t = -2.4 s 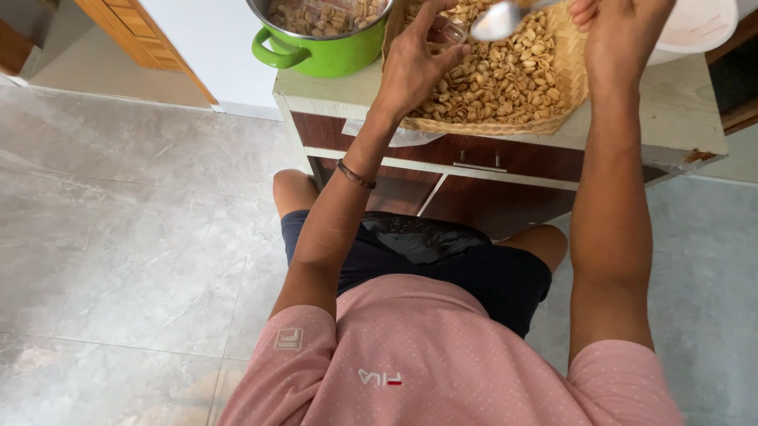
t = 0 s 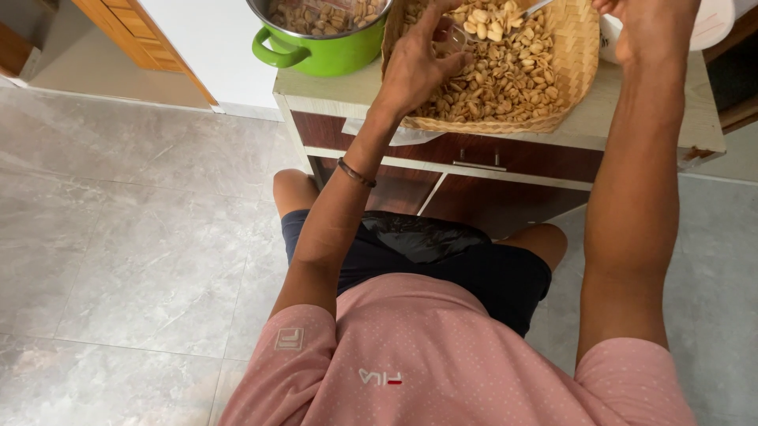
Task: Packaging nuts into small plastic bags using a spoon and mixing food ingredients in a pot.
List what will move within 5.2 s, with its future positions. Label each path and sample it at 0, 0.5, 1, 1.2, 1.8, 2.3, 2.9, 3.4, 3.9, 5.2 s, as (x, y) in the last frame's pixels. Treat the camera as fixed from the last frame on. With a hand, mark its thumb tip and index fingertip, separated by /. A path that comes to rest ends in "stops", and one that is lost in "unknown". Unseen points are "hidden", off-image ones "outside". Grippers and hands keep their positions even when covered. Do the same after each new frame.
metal spoon: hidden hidden hidden (512, 51) (485, 49) stops
small clear plastic bag: (454, 41) (453, 41) (455, 42) (456, 44) (456, 48) (456, 54) (474, 48) (473, 63) (471, 71) (470, 68)
left hand: (469, 57)/(457, 5) (469, 60)/(464, 14) (469, 56)/(460, 11) (465, 56)/(461, 27) (465, 61)/(465, 37) (459, 70)/(467, 28) (477, 72)/(469, 52) (483, 80)/(493, 59) (483, 83)/(485, 77) (483, 79)/(484, 64)

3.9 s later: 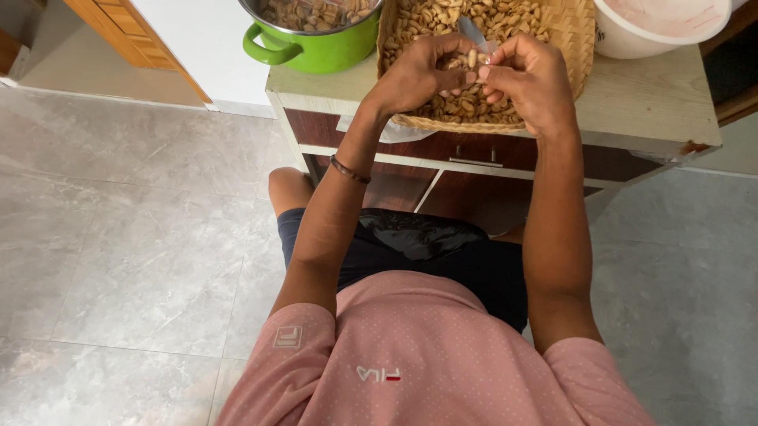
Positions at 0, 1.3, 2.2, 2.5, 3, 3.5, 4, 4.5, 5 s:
small clear plastic bag: (467, 63) (465, 60) (481, 52) (479, 49) (470, 77) (465, 75) (463, 78) stops
left hand: (479, 75)/(481, 69) (479, 71)/(479, 55) (472, 58)/(479, 43) (472, 59)/(478, 40) (480, 65)/(479, 70) (470, 53)/(462, 63) (471, 54)/(469, 66) (477, 63)/(478, 65) (476, 75)/(475, 75)
right hand: (479, 69)/(490, 65) (482, 60)/(485, 60) (498, 52)/(500, 46) (496, 57)/(499, 52) (479, 71)/(487, 74) (478, 65)/(483, 59) (474, 67)/(481, 67) (480, 66)/(484, 69) (478, 72)/(481, 75)

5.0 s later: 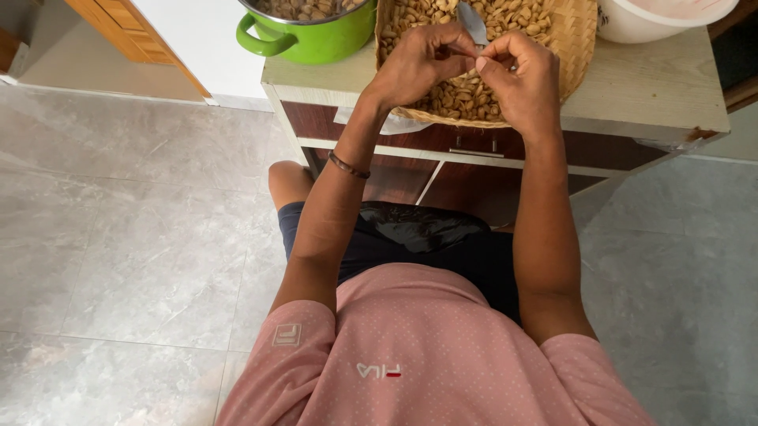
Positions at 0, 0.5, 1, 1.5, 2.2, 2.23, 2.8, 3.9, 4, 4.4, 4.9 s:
small clear plastic bag: (467, 71) (481, 43) (485, 51) (480, 60) (486, 48) (486, 48) (482, 54) (482, 65) stops
left hand: (476, 63)/(475, 64) (483, 66)/(484, 52) (483, 71)/(482, 61) (485, 69)/(477, 70) (475, 54)/(482, 44) (477, 55)/(483, 45) (477, 60)/(482, 51) (482, 57)/(479, 61) (482, 59)/(478, 63) (479, 63)/(481, 53) (476, 52)/(480, 50)
right hand: (479, 60)/(482, 63) (505, 40)/(506, 42) (483, 53)/(496, 37) (474, 65)/(490, 60) (500, 45)/(502, 45) (498, 46)/(501, 47) (500, 47)/(498, 48) (484, 67)/(495, 48) (484, 69)/(492, 50) (484, 70)/(487, 53) (503, 50)/(502, 44)

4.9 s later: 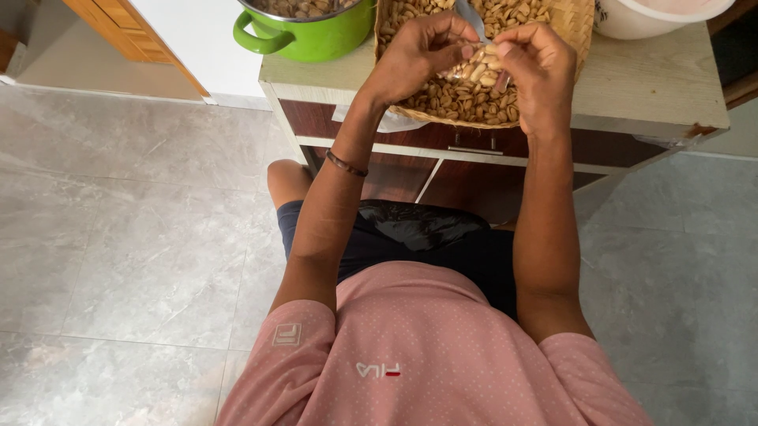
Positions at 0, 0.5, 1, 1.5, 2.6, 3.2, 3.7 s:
small clear plastic bag: (480, 67) (483, 52) (483, 46) (482, 50) (472, 82) (478, 88) (476, 52)
left hand: (474, 48)/(478, 47) (469, 37)/(471, 37) (476, 57)/(479, 20) (475, 68)/(482, 28) (470, 49)/(476, 41) (457, 81)/(476, 72) (462, 43)/(457, 39)
right hand: (502, 46)/(500, 40) (503, 39)/(504, 45) (507, 41)/(508, 43) (505, 42)/(506, 44) (487, 51)/(494, 30) (517, 39)/(514, 23) (496, 50)/(497, 32)

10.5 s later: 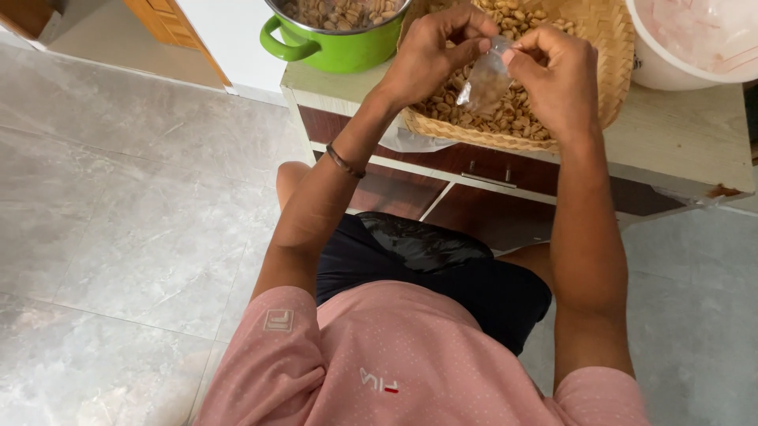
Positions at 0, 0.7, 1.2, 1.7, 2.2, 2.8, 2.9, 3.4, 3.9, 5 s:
small clear plastic bag: (486, 78) (489, 55) (494, 63) (491, 71) (488, 72) (493, 76) stops
left hand: (490, 46)/(494, 39) (486, 44)/(484, 42) (501, 77)/(498, 63) (503, 66)/(493, 75) (492, 65)/(484, 74) (493, 68)/(492, 85) (491, 69)/(488, 84) (486, 73)/(498, 89) (491, 74)/(490, 88) (491, 72)/(487, 87)
right hand: (505, 53)/(509, 60) (528, 40)/(531, 35) (512, 52)/(499, 62) (500, 68)/(492, 67) (486, 83)/(487, 64) (503, 74)/(489, 76) (500, 76)/(490, 76) (502, 75)/(491, 79) (498, 72)/(500, 75) (503, 72)/(498, 78)

